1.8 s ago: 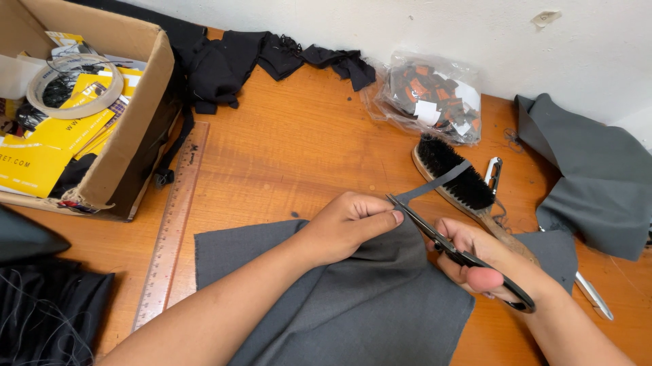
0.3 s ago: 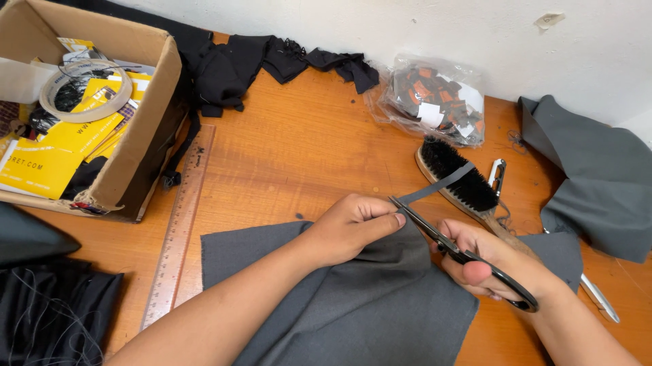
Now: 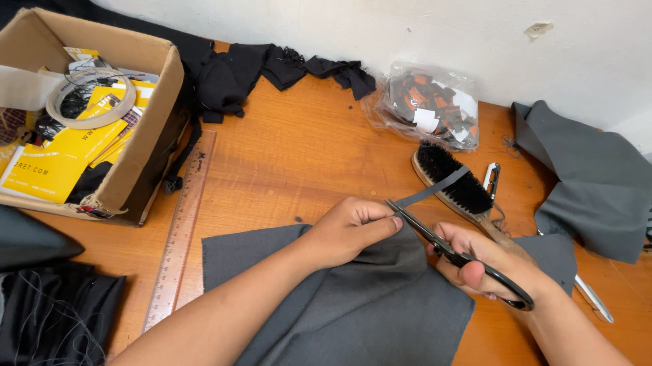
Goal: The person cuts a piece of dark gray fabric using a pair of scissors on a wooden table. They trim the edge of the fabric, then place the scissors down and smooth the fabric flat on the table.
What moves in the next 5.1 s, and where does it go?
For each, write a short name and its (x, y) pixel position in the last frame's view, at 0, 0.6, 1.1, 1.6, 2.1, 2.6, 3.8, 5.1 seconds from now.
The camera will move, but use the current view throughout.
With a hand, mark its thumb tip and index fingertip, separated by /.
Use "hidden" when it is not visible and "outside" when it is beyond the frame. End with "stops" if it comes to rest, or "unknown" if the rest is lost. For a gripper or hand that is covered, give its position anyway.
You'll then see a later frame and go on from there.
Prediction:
black-handled scissors: (451, 253) (449, 250) (451, 218) (456, 219) (448, 213) (465, 221) stops
dark gray rectangular fabric piece: (365, 308) (366, 307) (344, 273) (332, 260) (328, 267) (372, 240) (379, 232) (361, 293)
left hand: (401, 219)/(365, 235) (401, 220)/(363, 232) (312, 136)/(311, 132) (284, 121)/(283, 115) (234, 95)/(233, 90) (252, 98)/(238, 96) (272, 122)/(260, 124) (222, 280)/(222, 249)
right hand: (481, 265)/(447, 268) (465, 258)/(437, 262) (453, 242)/(458, 219) (469, 248)/(474, 214) (454, 241)/(458, 215) (523, 198)/(529, 197) (527, 191)/(534, 187) (493, 358)/(479, 341)

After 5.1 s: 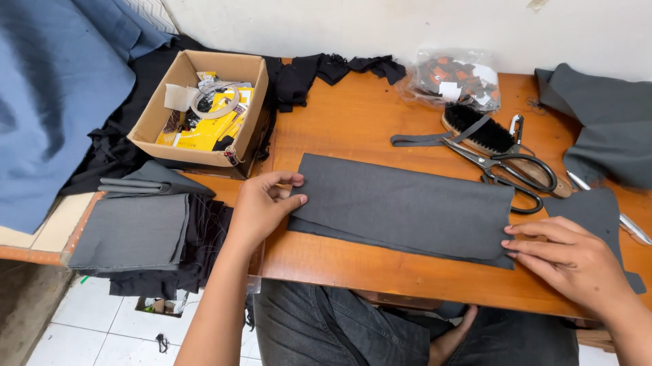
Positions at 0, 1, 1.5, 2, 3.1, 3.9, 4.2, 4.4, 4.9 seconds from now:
dark gray rectangular fabric piece: (402, 208) (401, 213) (419, 213) (400, 212) (359, 207) (323, 189) (318, 193) (328, 187) (333, 189)
thin gray fabric strip: (433, 139) (433, 139) (433, 139) (433, 139) (433, 139) (366, 110) (348, 102) (338, 106) (338, 106)
left hand: (305, 201)/(303, 181) (303, 221)/(303, 204) (356, 202)/(359, 175) (385, 223)/(375, 180) (359, 218)/(338, 187) (343, 180)/(337, 151) (340, 175)/(326, 148) (348, 167)/(325, 141) (368, 280)/(379, 272)
right hand: (518, 257)/(504, 246) (524, 267)/(502, 251) (511, 221)/(494, 187) (441, 233)/(434, 197) (427, 253)/(428, 225) (405, 282)/(402, 250) (474, 260)/(510, 236) (463, 272)/(461, 267) (417, 314)/(406, 305)

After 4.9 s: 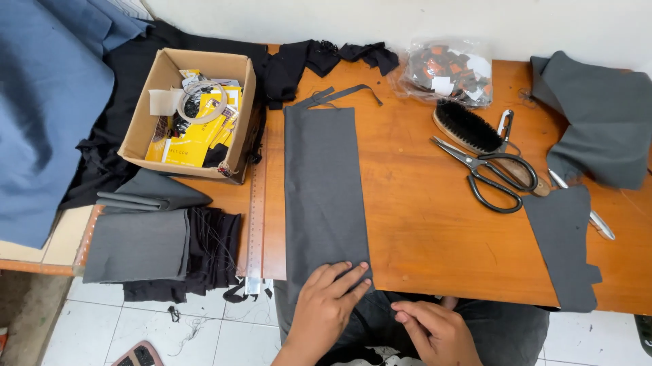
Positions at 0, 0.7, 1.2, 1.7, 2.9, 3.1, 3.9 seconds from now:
dark gray rectangular fabric piece: (326, 198) (353, 206) (368, 222) (373, 252) (357, 207) stops
left hand: (359, 288)/(369, 280) (388, 295)/(392, 297) (295, 275)/(294, 272) (279, 318)/(289, 324) (370, 318)/(371, 317) (385, 352)/(398, 334) (439, 294)/(436, 299)
right hand: (402, 314)/(393, 304) (407, 290)/(391, 293) (449, 279)/(450, 250) (457, 313)/(450, 301) (491, 307)/(481, 309) (522, 327)/(542, 320) (633, 223)/(627, 212)

